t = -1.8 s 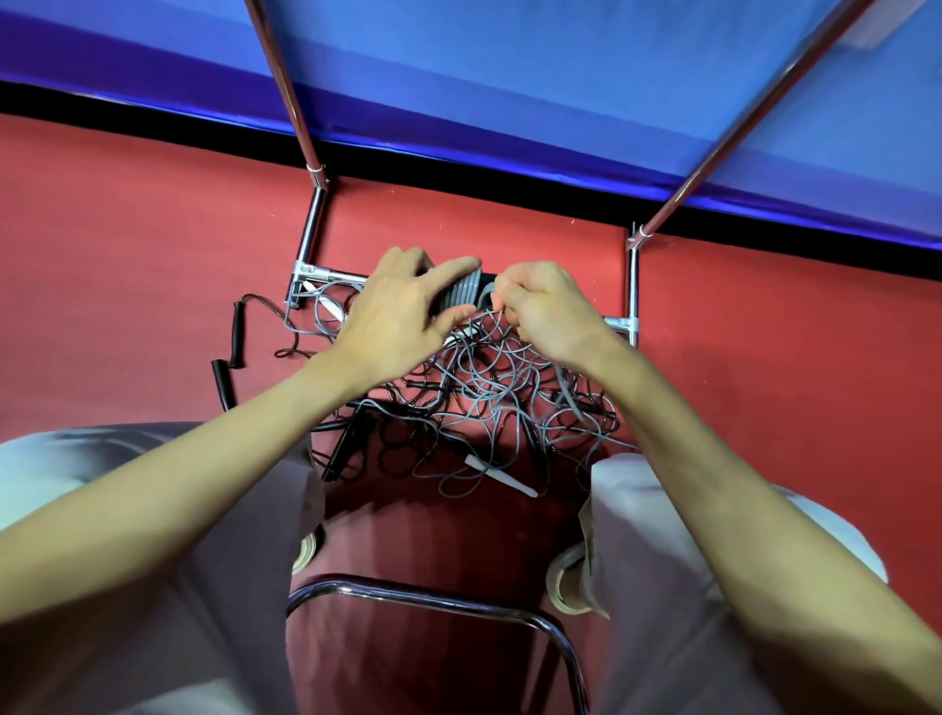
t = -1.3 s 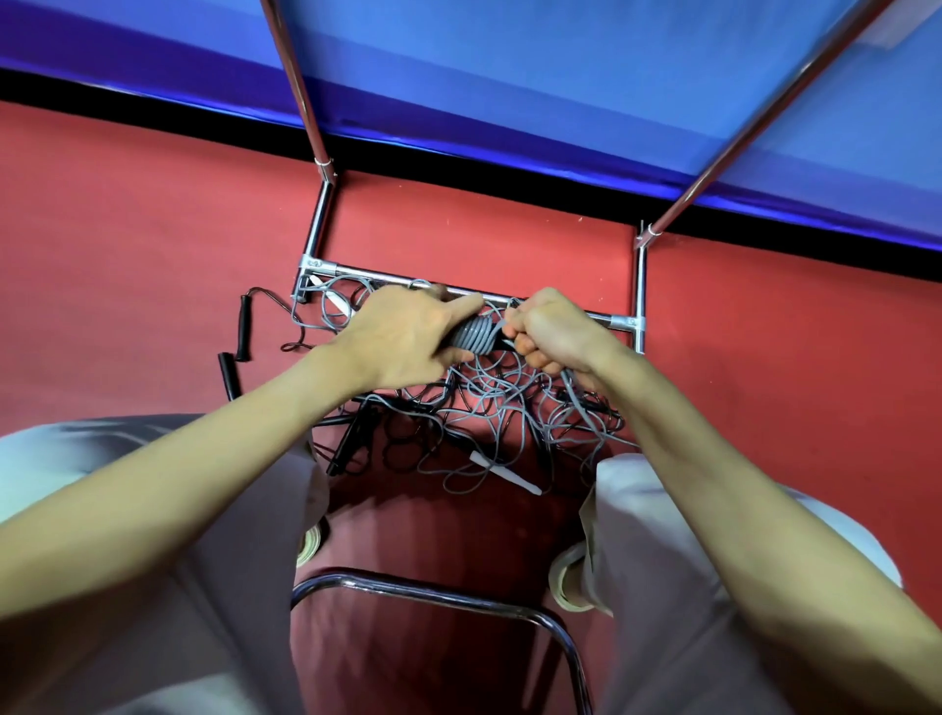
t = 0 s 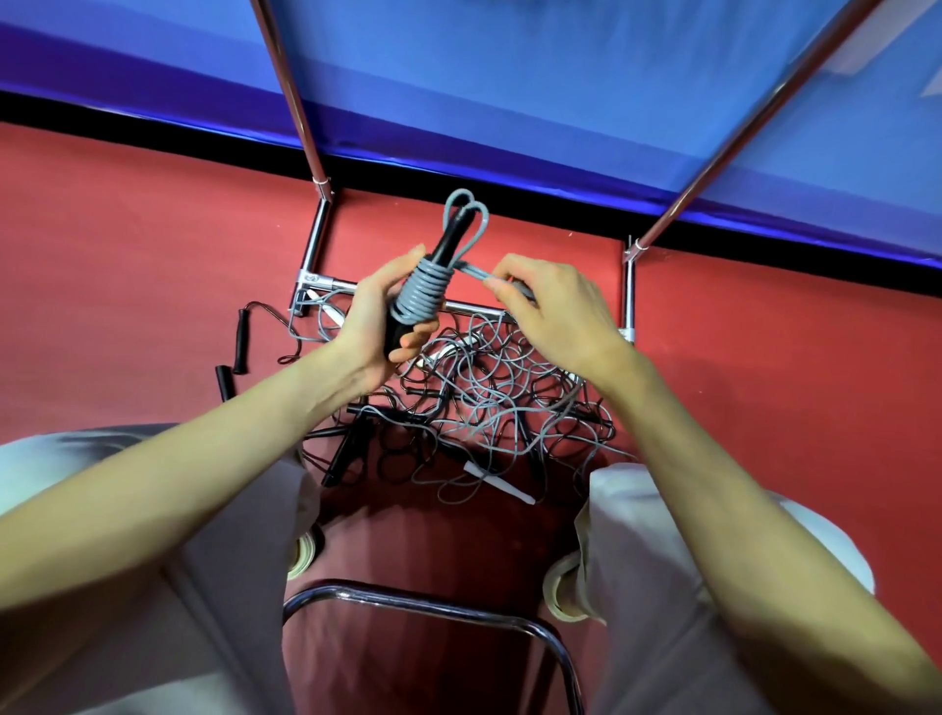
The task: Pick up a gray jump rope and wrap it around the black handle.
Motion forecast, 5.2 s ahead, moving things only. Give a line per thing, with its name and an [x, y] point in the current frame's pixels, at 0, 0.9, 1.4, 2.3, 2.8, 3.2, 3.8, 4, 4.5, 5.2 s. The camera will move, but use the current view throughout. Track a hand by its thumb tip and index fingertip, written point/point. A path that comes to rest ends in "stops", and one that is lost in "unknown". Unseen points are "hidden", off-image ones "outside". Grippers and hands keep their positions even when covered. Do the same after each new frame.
gray jump rope with black handles: [424, 289] [477, 289] [479, 285] [456, 298] [440, 267] [461, 276] [477, 292] [481, 292] [429, 226] [477, 289]
left hand: [425, 250]/[441, 299] [446, 317]/[437, 285] [491, 291]/[469, 279] [481, 301]/[480, 278] [465, 266]/[450, 244] [463, 293]/[452, 257] [457, 321]/[455, 275] [482, 284]/[466, 298] [426, 226]/[436, 251] [443, 275]/[453, 260]
right hand: [491, 276]/[495, 293] [497, 247]/[488, 301] [494, 262]/[487, 293] [483, 252]/[469, 310] [483, 280]/[472, 299] [493, 294]/[482, 314] [491, 261]/[498, 294] [504, 250]/[498, 279] [499, 251]/[489, 259] [495, 251]/[480, 317]

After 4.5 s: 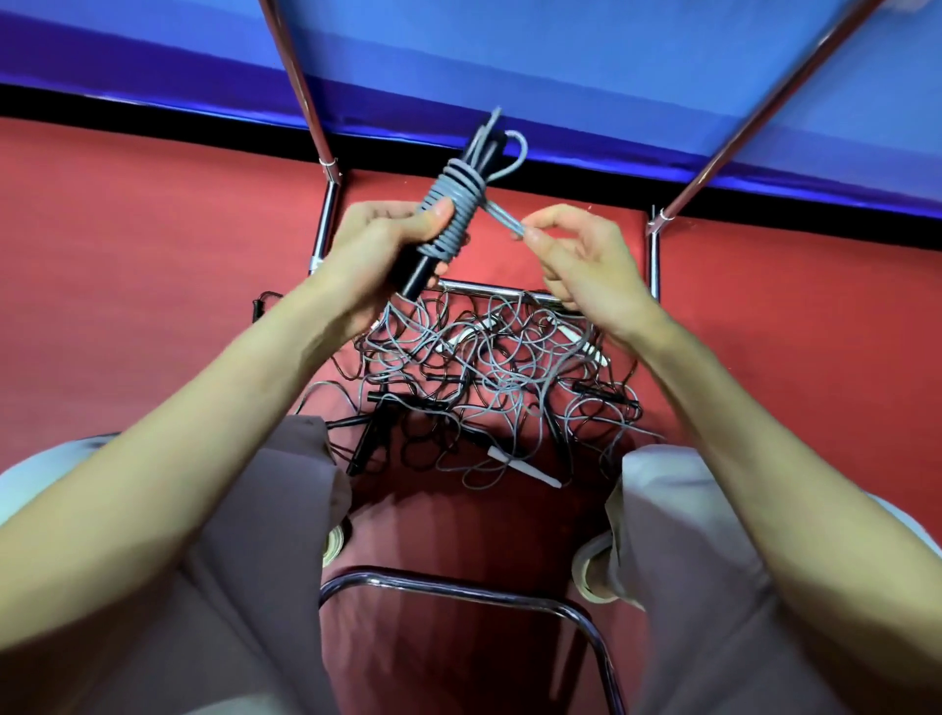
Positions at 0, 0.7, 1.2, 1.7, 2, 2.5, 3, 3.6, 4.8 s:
gray jump rope with black handles: [453, 206] [505, 273] [494, 285] [464, 255] [465, 272] [509, 296] [491, 286] [450, 244] [491, 296]
left hand: [450, 206]/[461, 234] [469, 259]/[478, 241] [516, 317]/[488, 302] [472, 292]/[458, 296] [443, 304]/[420, 283] [441, 338]/[464, 293] [492, 340]/[484, 328] [453, 289]/[446, 277] [494, 337]/[459, 266]
right hand: [528, 231]/[519, 239] [525, 230]/[508, 302] [519, 253]/[559, 295] [524, 264]/[514, 282] [489, 291]/[505, 315] [513, 254]/[529, 292] [515, 232]/[516, 278] [521, 253]/[520, 274] [520, 253]/[525, 286]

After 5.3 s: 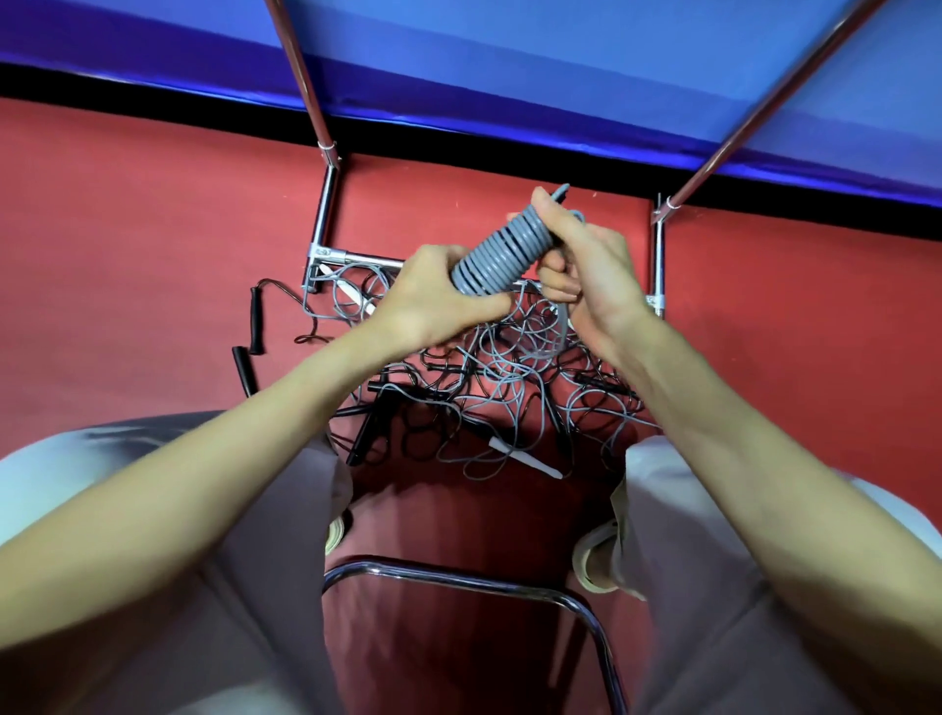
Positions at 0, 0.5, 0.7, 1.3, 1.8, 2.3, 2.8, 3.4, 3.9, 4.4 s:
gray jump rope with black handles: [502, 255] [514, 244] [505, 255] [480, 231] [472, 282] [497, 368] [503, 263] [532, 260] [521, 256] [475, 218]
left hand: [506, 301]/[490, 285] [518, 295]/[494, 275] [505, 294]/[472, 274] [478, 274]/[439, 249] [452, 314]/[435, 278] [449, 382]/[482, 358] [500, 324]/[506, 292] [554, 312]/[535, 284] [532, 301]/[545, 188] [488, 243]/[492, 167]
right hand: [529, 201]/[515, 238] [539, 196]/[517, 212] [527, 211]/[503, 232] [538, 248]/[522, 244] [523, 301]/[529, 299] [536, 360]/[538, 342] [548, 236]/[529, 241] [564, 214]/[578, 238] [564, 209]/[566, 235] [537, 258]/[531, 266]

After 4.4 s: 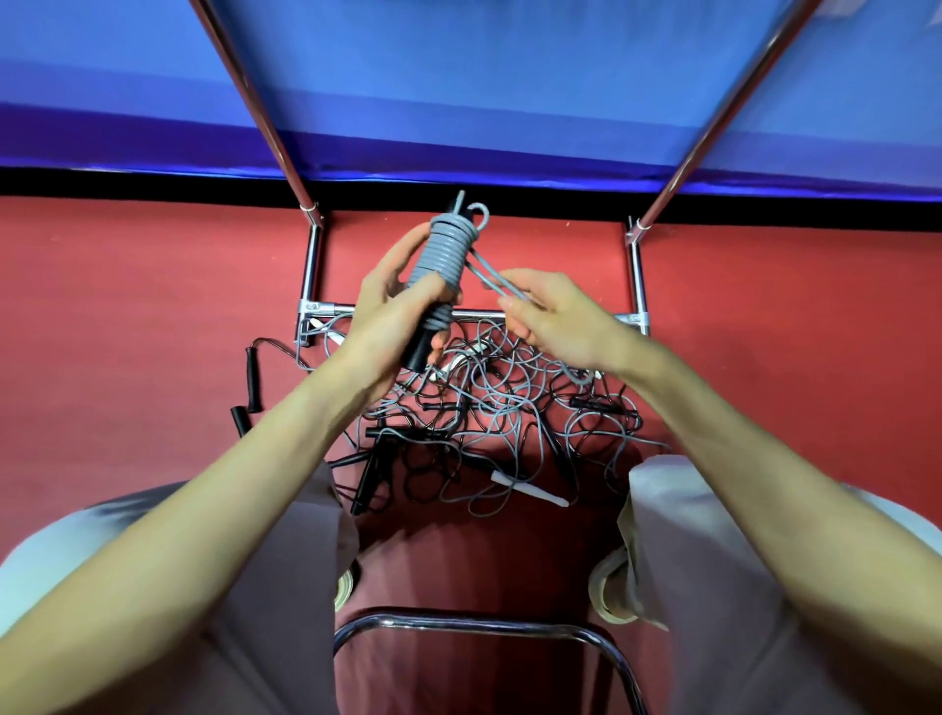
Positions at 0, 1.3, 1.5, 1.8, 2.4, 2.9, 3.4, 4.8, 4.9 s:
gray jump rope with black handles: [440, 270] [495, 381] [474, 353] [456, 320] [455, 315] [463, 334] [469, 339] [480, 349] [480, 351]
left hand: [452, 293]/[450, 223] [517, 347]/[492, 398] [483, 301]/[500, 367] [451, 263]/[495, 315] [448, 259]/[477, 338] [465, 280]/[489, 361] [477, 286]/[484, 369] [497, 315]/[463, 362] [497, 316]/[456, 361]
right hand: [504, 299]/[501, 307] [494, 299]/[510, 316] [499, 283]/[511, 298] [513, 255]/[497, 267] [514, 252]/[510, 234] [516, 246]/[506, 235] [525, 261]/[521, 237] [523, 312]/[534, 297] [521, 319]/[538, 301]

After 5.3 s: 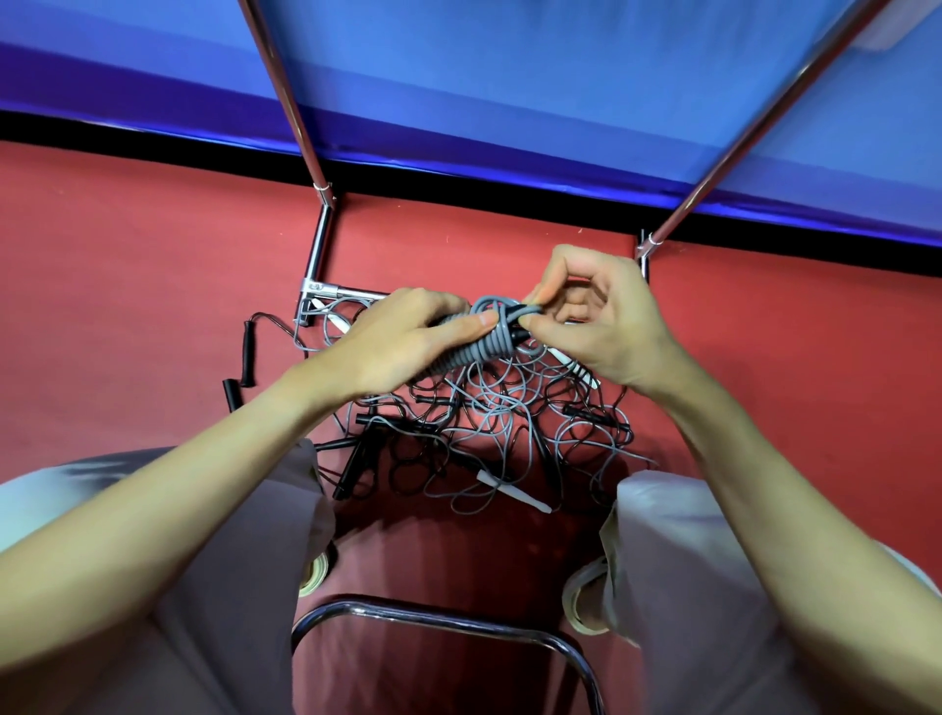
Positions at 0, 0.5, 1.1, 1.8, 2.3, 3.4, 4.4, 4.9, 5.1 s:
gray jump rope with black handles: [477, 341] [466, 354] [459, 354] [447, 358] [457, 357] hidden hidden hidden hidden
left hand: [497, 313]/[459, 351] [508, 323]/[504, 350] [507, 304]/[512, 330] [496, 315]/[500, 336] [512, 286]/[519, 323] unknown
right hand: [521, 323]/[540, 306] [526, 332]/[537, 315] [528, 309]/[537, 295] [519, 316]/[509, 289] [555, 253]/[552, 259] unknown

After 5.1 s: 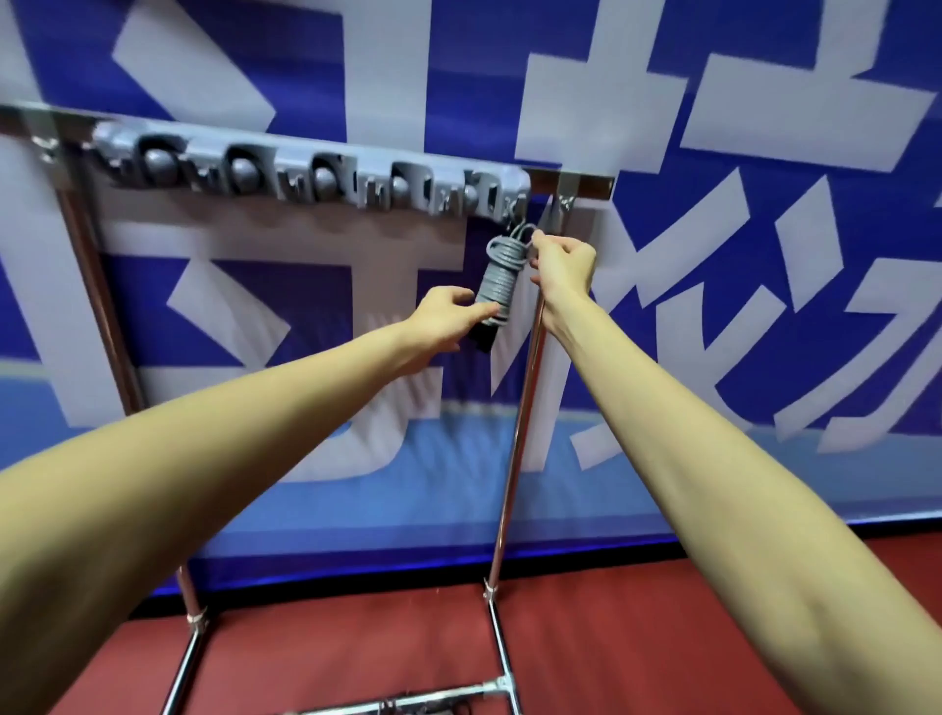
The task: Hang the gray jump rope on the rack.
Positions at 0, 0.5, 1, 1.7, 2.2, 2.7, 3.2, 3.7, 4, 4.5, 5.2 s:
gray jump rope with black handles: [500, 280] [434, 437] stops
left hand: [496, 303]/[484, 298] [343, 556]/[351, 557] outside outside outside outside [270, 689]/[277, 678] [206, 692]/[220, 693] outside outside outside
right hand: [531, 241]/[529, 248] [446, 567]/[458, 545] outside outside outside outside outside outside outside outside [379, 595]/[354, 641]

